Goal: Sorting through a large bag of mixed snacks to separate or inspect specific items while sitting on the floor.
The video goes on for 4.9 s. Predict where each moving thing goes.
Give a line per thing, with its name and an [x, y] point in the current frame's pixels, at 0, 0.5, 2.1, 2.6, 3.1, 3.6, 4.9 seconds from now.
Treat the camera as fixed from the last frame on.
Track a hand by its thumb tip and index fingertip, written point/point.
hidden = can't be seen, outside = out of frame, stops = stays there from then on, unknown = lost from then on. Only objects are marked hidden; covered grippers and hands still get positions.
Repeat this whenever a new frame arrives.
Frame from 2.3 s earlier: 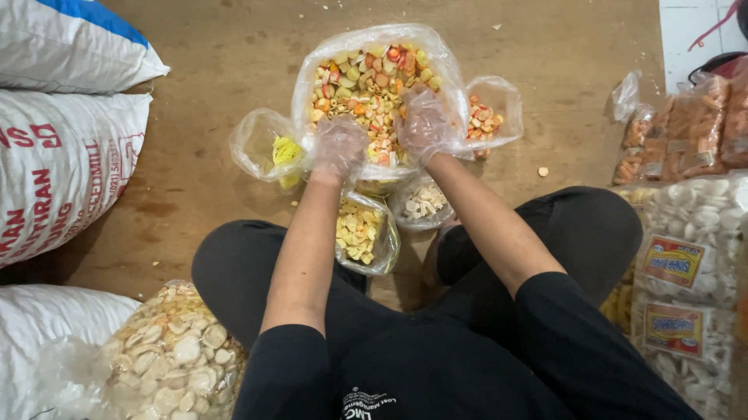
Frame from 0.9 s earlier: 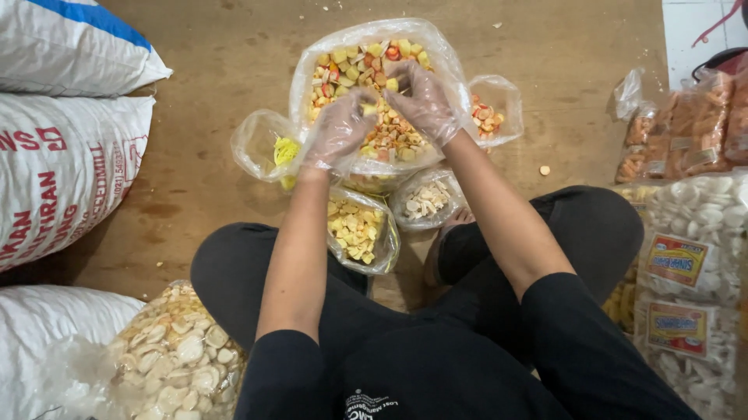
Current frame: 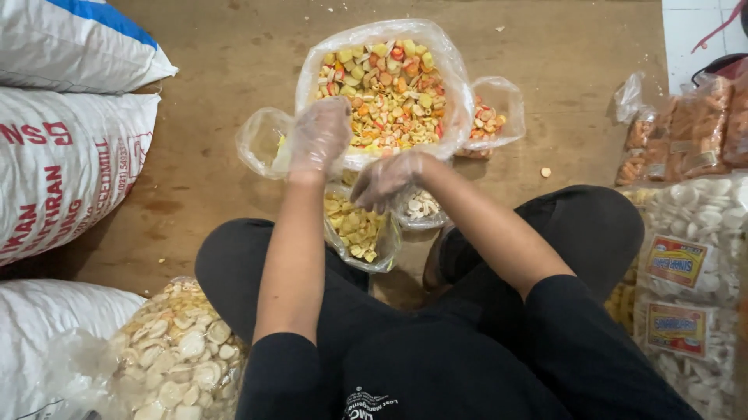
pale yellow cracker piece: hidden hidden [393, 78] [383, 185] hidden hidden hidden
left hand: [340, 119]/[344, 120] [346, 138]/[349, 146] [372, 128]/[369, 129] [356, 193]/[345, 199] [352, 118]/[357, 120] [345, 139]/[341, 138] [351, 119]/[350, 118]
right hand: [360, 207]/[358, 201] [414, 112]/[417, 105] [392, 64]/[386, 76] [376, 184]/[384, 189] [368, 181]/[371, 183] [392, 121]/[391, 111] [382, 159]/[383, 131]

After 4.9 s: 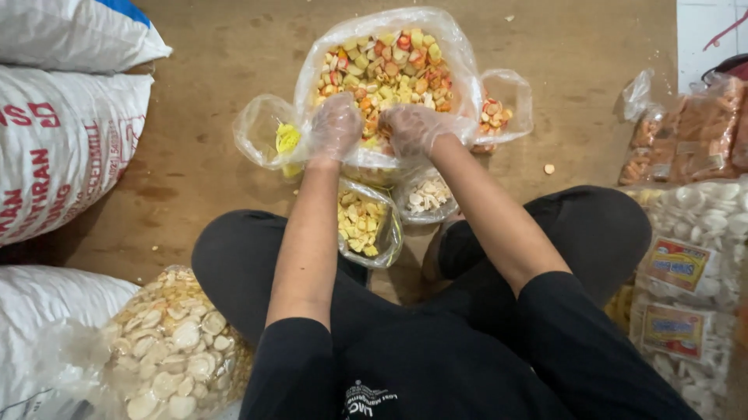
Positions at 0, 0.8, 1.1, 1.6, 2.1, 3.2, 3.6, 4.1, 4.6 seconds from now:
bright yellow lattice cracker: hidden hidden hidden [374, 124] [340, 104] hidden hidden hidden hidden
left hand: [356, 110]/[354, 109] [363, 112]/[359, 107] [356, 111]/[355, 105] [354, 113]/[353, 110] [363, 127]/[358, 130] [375, 142]/[386, 135] [358, 140]/[355, 148] [368, 117]/[368, 121] [368, 125]/[369, 121]
right hand: [386, 153]/[388, 124] [376, 156]/[377, 131] [382, 147]/[380, 135] [388, 132]/[384, 116] [359, 108]/[357, 95] [403, 69]/[397, 52] [407, 111]/[400, 102] [404, 117]/[404, 115] [401, 111]/[403, 114]

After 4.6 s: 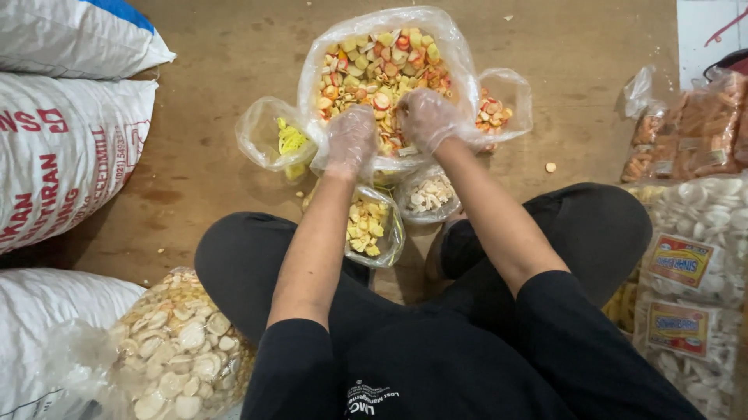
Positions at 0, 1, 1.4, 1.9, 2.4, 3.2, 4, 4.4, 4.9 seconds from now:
left hand: [368, 127]/[368, 123] [393, 109]/[400, 104] [386, 189]/[381, 197] [345, 111]/[344, 133] [365, 130]/[363, 131] [365, 126]/[362, 129] [391, 145]/[395, 122] [386, 139]/[380, 118] [385, 132]/[374, 120]
right hand: [400, 112]/[403, 116] [486, 67]/[483, 57] [467, 80]/[462, 73] [437, 103]/[424, 95] [425, 102]/[428, 108] [442, 114]/[428, 107] [410, 129]/[419, 120] [387, 141]/[400, 128] [387, 139]/[399, 128]

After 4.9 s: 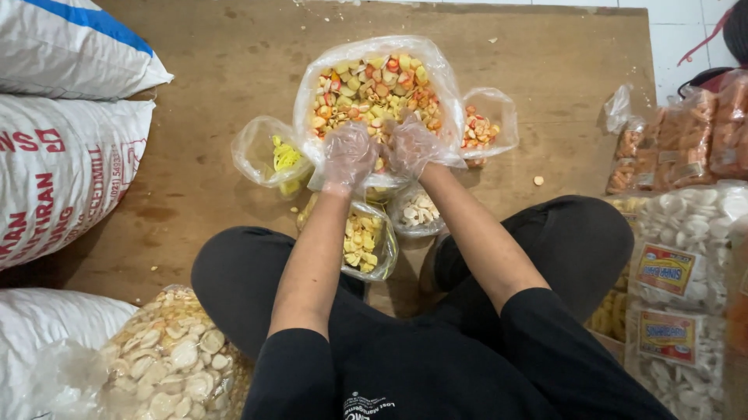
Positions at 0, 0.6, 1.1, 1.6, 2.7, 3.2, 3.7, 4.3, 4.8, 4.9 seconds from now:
left hand: [374, 145]/[362, 134] [371, 145]/[365, 141] [362, 132]/[361, 131] [359, 135]/[360, 129] [363, 119]/[366, 103] [362, 121]/[367, 102] [370, 116]/[371, 102] [386, 125]/[381, 115] [378, 121]/[374, 112] [373, 122]/[370, 113]
right hand: [375, 153]/[386, 142] [376, 161]/[388, 151] [387, 162]/[397, 153] [403, 149]/[404, 151] [394, 117]/[389, 93] [399, 113]/[396, 84] [396, 115]/[393, 89] [390, 125]/[388, 103] [462, 84]/[455, 75] [488, 72]/[482, 60]

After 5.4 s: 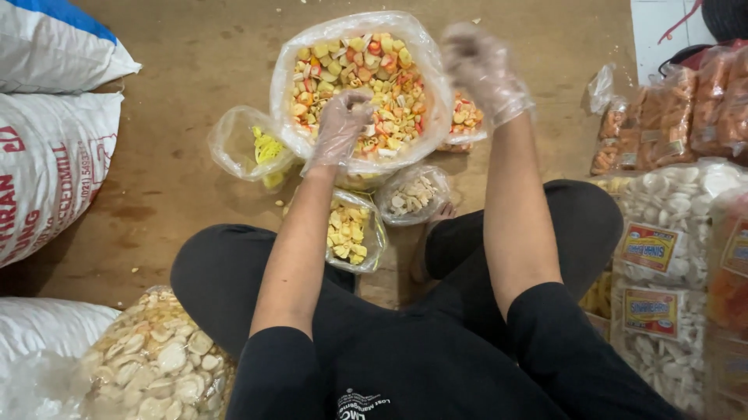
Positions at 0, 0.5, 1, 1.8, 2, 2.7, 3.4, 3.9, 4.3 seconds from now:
round orange-edged cracker: [361, 110] [367, 103] [386, 100] hidden hidden hidden hidden hidden hidden
left hand: [375, 113]/[370, 98] [376, 104]/[374, 85] [392, 105]/[388, 102] [355, 108]/[344, 91] [348, 99]/[332, 86] [359, 96]/[325, 76] [368, 118]/[345, 98] [399, 136]/[365, 75] [376, 120]/[368, 112]
right hand: [450, 62]/[450, 36] [423, 87]/[418, 64] [398, 93]/[397, 76] [463, 68]/[456, 57] [390, 114]/[388, 102] [345, 166]/[362, 168] [333, 158]/[335, 159] [331, 184]/[327, 179] [331, 177]/[336, 173]

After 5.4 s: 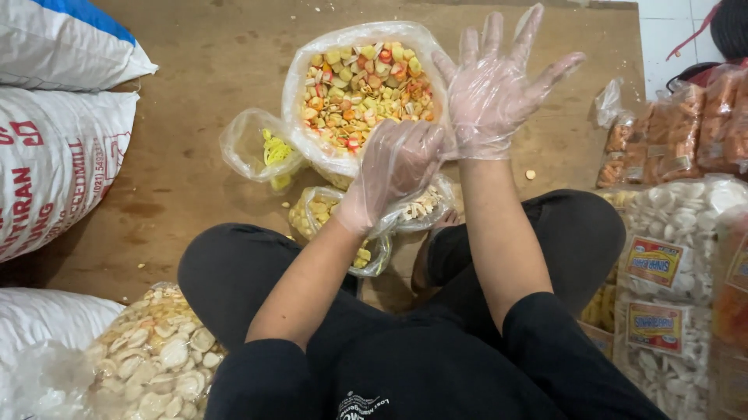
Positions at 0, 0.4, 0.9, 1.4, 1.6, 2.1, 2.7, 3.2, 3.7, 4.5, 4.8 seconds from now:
round white cracker: [375, 134] [375, 134] [375, 134] [375, 134] [375, 134] [383, 121] [410, 49] [511, 81] hidden hidden hidden
left hand: [448, 144]/[438, 139] [441, 153]/[451, 160] [435, 146]/[421, 168] [353, 139]/[352, 136] [358, 140]/[356, 133] [348, 138]/[351, 136] [340, 140]/[343, 134] [344, 136]/[347, 127] [380, 106]/[379, 97] [360, 84]/[362, 82] [340, 128]/[343, 125]
right hand: [575, 76]/[536, 10] [560, 60]/[520, 3] [518, 39]/[506, 87] [382, 147]/[388, 122] [383, 145]/[385, 127] [388, 126]/[391, 123] [412, 54]/[423, 52] [514, 82]/[527, 85] [493, 84]/[493, 84] [480, 78]/[487, 78] [417, 133]/[410, 117]

